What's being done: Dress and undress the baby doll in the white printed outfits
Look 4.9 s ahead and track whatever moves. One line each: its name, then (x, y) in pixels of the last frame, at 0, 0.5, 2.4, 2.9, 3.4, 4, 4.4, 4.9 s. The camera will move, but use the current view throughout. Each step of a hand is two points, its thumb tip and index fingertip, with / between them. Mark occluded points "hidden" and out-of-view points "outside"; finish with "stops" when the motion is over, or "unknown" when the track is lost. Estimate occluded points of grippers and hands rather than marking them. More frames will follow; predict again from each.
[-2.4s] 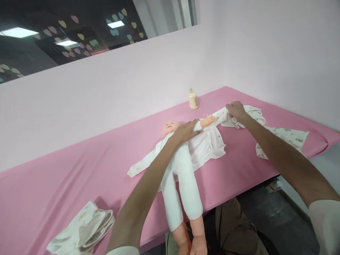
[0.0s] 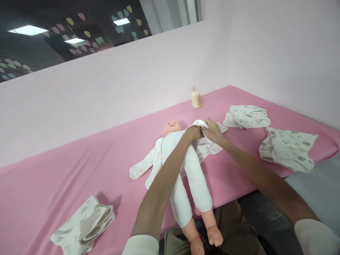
white printed baby shirt: (203, 145) (199, 144) (179, 154) (181, 158) (184, 155) stops
left hand: (203, 136)/(201, 136) (176, 145)/(174, 141) (169, 163)/(166, 152) (168, 148)/(165, 150) (166, 138)/(168, 140) (163, 136)/(166, 134) (168, 134)/(170, 133) (169, 134)/(171, 134)
right hand: (206, 128)/(204, 126) (214, 151)/(220, 149) unknown

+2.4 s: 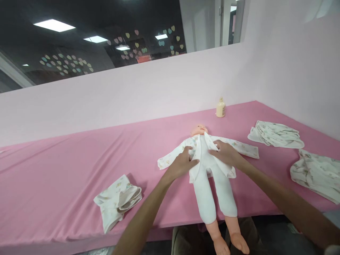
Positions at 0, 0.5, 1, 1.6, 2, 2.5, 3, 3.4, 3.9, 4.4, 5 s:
left hand: (199, 159)/(195, 149) (199, 146)/(194, 148) (194, 138)/(196, 140) (192, 135)/(195, 134) (197, 134)/(199, 134) (198, 135)/(199, 135) (197, 136)/(200, 137) (196, 136)/(199, 135) (193, 135)/(198, 135) (196, 135)/(199, 134) (197, 136)/(200, 136)

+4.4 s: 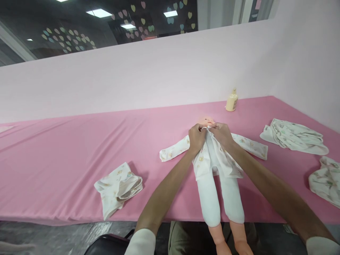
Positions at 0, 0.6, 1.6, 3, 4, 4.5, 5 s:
left hand: (204, 129)/(207, 129) (204, 130)/(208, 130) (205, 130)/(204, 133) (201, 140)/(200, 143) (193, 141)/(196, 138) (195, 142)/(195, 142) (197, 142)/(199, 144)
right hand: (209, 129)/(207, 129) (209, 127)/(209, 131) (206, 131)/(205, 130) (216, 142)/(214, 141) (219, 140)/(220, 142) stops

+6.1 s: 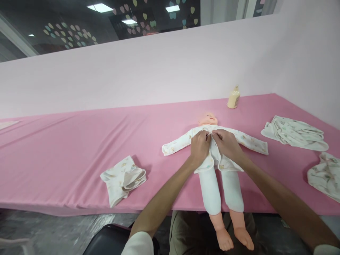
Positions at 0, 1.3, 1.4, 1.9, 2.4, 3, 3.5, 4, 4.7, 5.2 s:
left hand: (207, 136)/(207, 142) (206, 133)/(207, 139) (207, 133)/(208, 139) (207, 133)/(204, 140) (208, 147)/(207, 145) (207, 151)/(207, 154) (207, 147)/(208, 148) (205, 145)/(207, 143) (212, 147)/(213, 146) (213, 147)/(214, 150)
right hand: (214, 134)/(216, 141) (212, 135)/(210, 133) (213, 135)/(210, 135) (212, 137)/(208, 136) (210, 147)/(212, 142) (218, 152)/(213, 145) (222, 148)/(216, 145) (226, 145)/(222, 148) (222, 149)/(223, 156) (218, 148)/(215, 152)

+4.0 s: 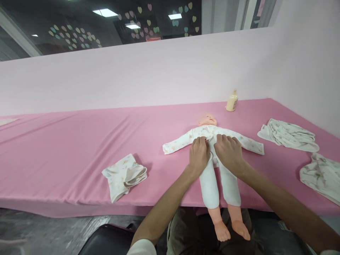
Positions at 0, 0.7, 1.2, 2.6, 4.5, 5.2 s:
white printed baby shirt: (211, 142) (212, 143) (209, 143) (209, 143) (240, 156) (240, 156)
white printed baby pants: (124, 176) (124, 176) (124, 176) (124, 176) (119, 176) (212, 136)
left hand: (204, 143)/(207, 143) (211, 145)/(212, 145) (212, 146)/(213, 149) (209, 145)/(212, 150) (143, 166)/(142, 167) (180, 85)/(177, 86)
right hand: (224, 144)/(221, 147) (220, 148)/(221, 154) (216, 146)/(214, 150) (214, 148)/(214, 148) (246, 179)/(237, 171) (198, 161)/(203, 137)

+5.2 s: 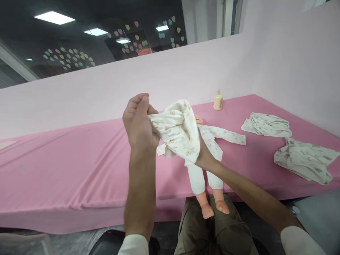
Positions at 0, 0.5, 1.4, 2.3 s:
white printed baby pants: (177, 130) (188, 136) (180, 131) (171, 137)
left hand: (149, 95)/(148, 96) (187, 125)/(185, 124) (179, 84)/(170, 99) (190, 97)/(182, 106)
right hand: (172, 151)/(177, 132) (203, 114)/(207, 119) (207, 92)/(211, 86) (182, 121)/(185, 114)

